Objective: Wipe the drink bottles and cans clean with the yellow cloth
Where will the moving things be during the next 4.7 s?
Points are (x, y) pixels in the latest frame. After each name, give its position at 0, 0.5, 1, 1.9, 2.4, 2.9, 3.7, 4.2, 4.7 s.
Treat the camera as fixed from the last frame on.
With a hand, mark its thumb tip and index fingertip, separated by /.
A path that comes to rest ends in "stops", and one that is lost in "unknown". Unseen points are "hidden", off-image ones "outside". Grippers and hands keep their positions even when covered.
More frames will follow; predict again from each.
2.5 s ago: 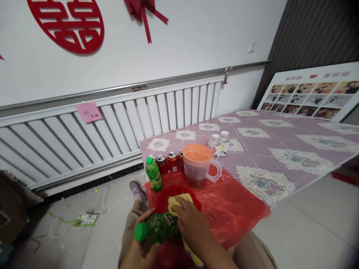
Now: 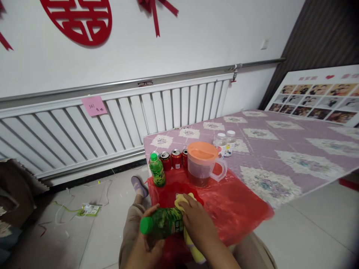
green tea bottle: (164, 223) (160, 221) (159, 222) (159, 222) (157, 221) (161, 220) (153, 221) (157, 217) (160, 222)
yellow cloth: (188, 224) (177, 212) (166, 203) (178, 208) (179, 210) (189, 229) (168, 202) (175, 204) (171, 207)
left hand: (167, 234)/(163, 207) (164, 228)/(152, 204) unknown
right hand: (187, 212)/(176, 201) (182, 221)/(167, 208) (165, 217)/(153, 209) (178, 214)/(166, 204) (179, 215)/(167, 204) (187, 209)/(178, 202) (160, 219)/(149, 212) (169, 220)/(157, 211) (169, 209)/(157, 203)

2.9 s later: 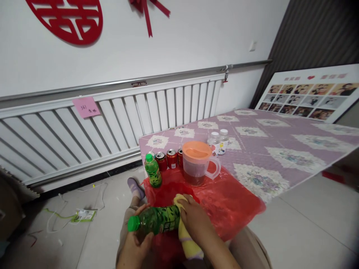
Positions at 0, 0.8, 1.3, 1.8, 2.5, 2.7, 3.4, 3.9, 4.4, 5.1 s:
green tea bottle: (157, 220) (149, 222) (153, 218) (156, 223) (146, 228) (149, 226) (158, 219) (148, 222) (157, 223) (158, 226)
yellow cloth: (185, 228) (164, 202) (171, 204) (167, 207) (163, 211) (172, 210) (184, 226) (166, 212) (174, 210) (171, 205)
left hand: (154, 226)/(148, 204) (163, 222)/(158, 196) (160, 227)/(154, 194) (159, 234)/(158, 199) (159, 229)/(152, 203) unknown
right hand: (183, 208)/(174, 201) (156, 220)/(145, 213) (165, 220)/(152, 212) (165, 209)/(152, 203) (163, 226)/(150, 214) (171, 216)/(159, 205) (183, 210)/(173, 202) (171, 225)/(157, 217) (175, 213)/(162, 205) (168, 213)/(156, 206)

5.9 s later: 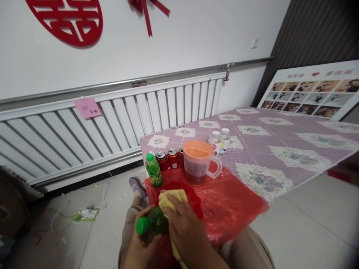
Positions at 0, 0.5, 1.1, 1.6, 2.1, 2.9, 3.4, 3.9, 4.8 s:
yellow cloth: (173, 208) (185, 225) (182, 222) (171, 211) (164, 206) (165, 209) (172, 211) (163, 204) (169, 209)
left hand: (160, 231)/(152, 207) (156, 224)/(146, 208) (154, 225)/(146, 208) unknown
right hand: (170, 216)/(159, 207) (182, 209)/(173, 200) (179, 211)/(169, 202) (171, 221)/(159, 213) (160, 217)/(151, 210) (160, 224)/(150, 215) (171, 217)/(160, 208) (159, 212)/(151, 207) (168, 218)/(156, 209)

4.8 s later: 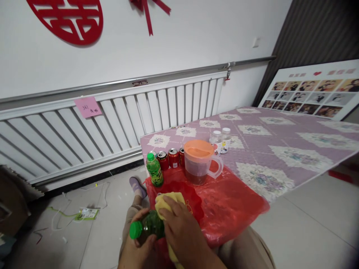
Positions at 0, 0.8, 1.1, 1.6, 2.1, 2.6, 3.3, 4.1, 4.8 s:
green tea bottle: (152, 226) (151, 228) (158, 223) (157, 224) (146, 231) (160, 225) (158, 221) (159, 223) (160, 224)
yellow cloth: (169, 208) (160, 208) (187, 229) (178, 223) (158, 221) (187, 232) (188, 232) (188, 233) (163, 226)
left hand: (153, 232)/(146, 210) (158, 232)/(149, 202) (154, 233)/(150, 209) (157, 231)/(150, 207) (157, 232)/(150, 207) (156, 235)/(148, 206) (152, 230)/(147, 208) (153, 232)/(146, 209) unknown
right hand: (168, 217)/(157, 209) (158, 215)/(149, 213) (177, 204)/(170, 205) (174, 214)/(166, 196) (159, 227)/(144, 212) (178, 210)/(169, 201) (181, 205)/(176, 199) (179, 213)/(171, 202) (162, 217)/(152, 217)

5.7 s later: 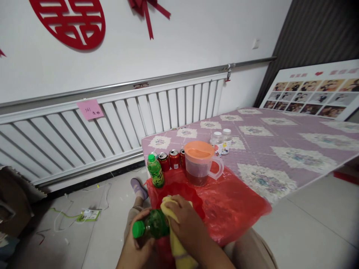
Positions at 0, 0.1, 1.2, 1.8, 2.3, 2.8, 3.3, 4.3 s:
green tea bottle: hidden hidden (152, 204) (153, 208) (156, 205) (156, 206) (164, 206) (148, 204)
yellow cloth: (176, 229) (184, 232) (169, 211) (170, 208) (176, 211) (170, 206) (181, 213) (163, 209)
right hand: (173, 218)/(162, 206) (178, 212)/(169, 203) (168, 206)/(168, 187) (170, 202)/(161, 194) (171, 210)/(171, 193) (174, 218)/(161, 197) (182, 209)/(170, 195) (166, 215)/(156, 195)

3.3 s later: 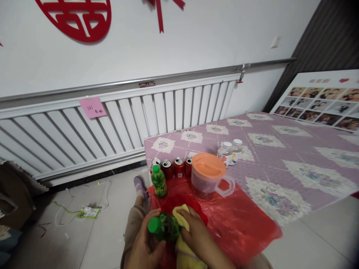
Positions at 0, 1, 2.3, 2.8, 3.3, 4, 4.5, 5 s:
green tea bottle: (167, 227) (150, 224) (170, 222) (175, 218) (171, 221) (164, 224) (158, 227) (145, 235)
yellow cloth: (185, 235) (166, 231) (187, 223) (186, 218) (181, 221) (177, 226) (179, 234) (161, 231)
left hand: (160, 237)/(157, 214) (154, 230)/(146, 211) (170, 232)/(166, 206) (179, 225)/(179, 203) unknown
right hand: (185, 230)/(173, 211) (169, 239)/(159, 213) (190, 219)/(175, 198) (189, 215)/(172, 200) (186, 220)/(168, 202) (182, 230)/(167, 208) (184, 231)/(171, 214) (167, 247)/(152, 223)

